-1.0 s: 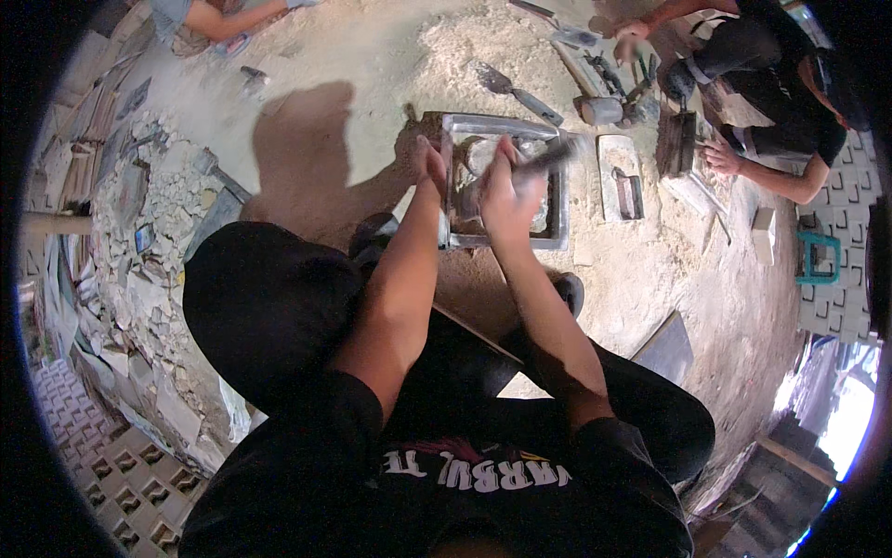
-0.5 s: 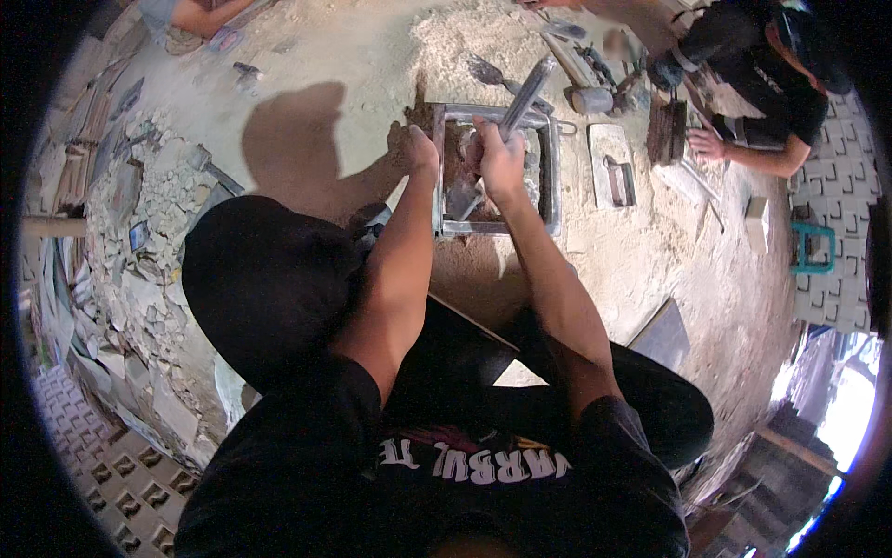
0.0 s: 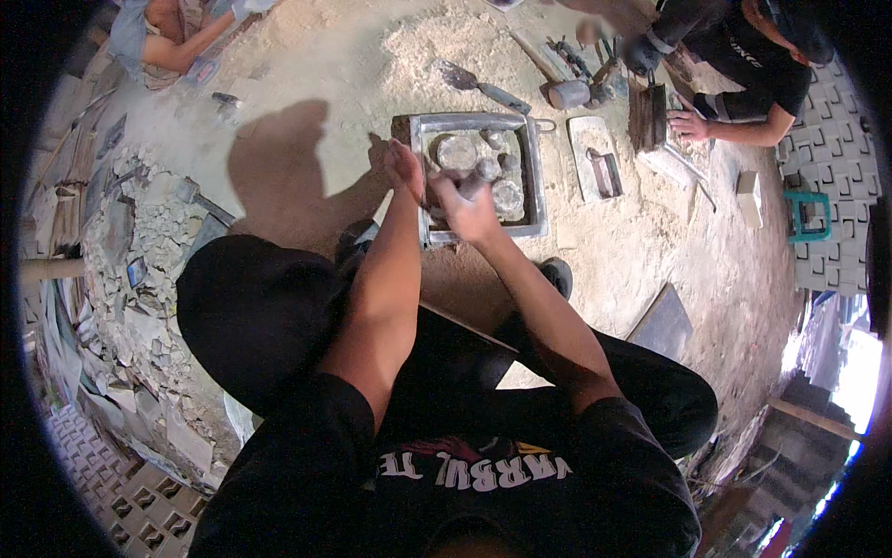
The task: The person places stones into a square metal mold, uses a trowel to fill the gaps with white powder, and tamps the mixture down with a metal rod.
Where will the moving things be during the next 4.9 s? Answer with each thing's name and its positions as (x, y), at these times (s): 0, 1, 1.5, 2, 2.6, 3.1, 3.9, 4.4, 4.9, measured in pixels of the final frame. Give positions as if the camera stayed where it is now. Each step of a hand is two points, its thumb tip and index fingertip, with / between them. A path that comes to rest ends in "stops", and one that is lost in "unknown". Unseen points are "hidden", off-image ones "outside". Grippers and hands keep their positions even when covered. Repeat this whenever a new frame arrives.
metal tamping rod: (472, 183) (472, 187) (525, 192) (550, 173) (547, 179) (563, 198) (550, 171) (526, 113) (464, 164)
left hand: (380, 148)/(399, 144) (379, 155)/(388, 142) (400, 139)/(413, 159) (504, 84)/(485, 79) (442, 201)/(470, 157) (444, 216)/(474, 167) (415, 188)/(463, 161) (404, 170)/(432, 131) (400, 177)/(423, 133)
right hand: (441, 169)/(438, 186) (435, 198)/(434, 202) (483, 195)/(478, 210) (511, 156)/(510, 175) (515, 173)/(513, 183) (537, 191)/(531, 202) (516, 156)/(508, 180) (494, 115)/(487, 138) (433, 155)/(437, 163)

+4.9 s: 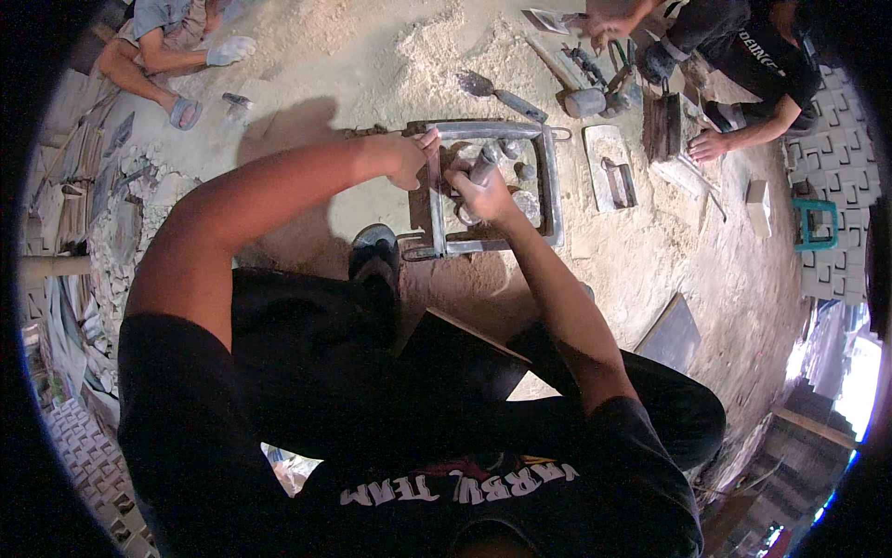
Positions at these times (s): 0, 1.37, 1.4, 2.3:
metal tamping rod: (479, 173) (496, 136) (495, 142) (496, 201)
left hand: (413, 184)/(436, 139) (393, 181)/(434, 139) (393, 183)/(433, 139) (406, 182)/(437, 135)
right hand: (449, 163)/(453, 171) (470, 102)/(464, 122) (471, 110)/(465, 128) (465, 177)/(466, 198)

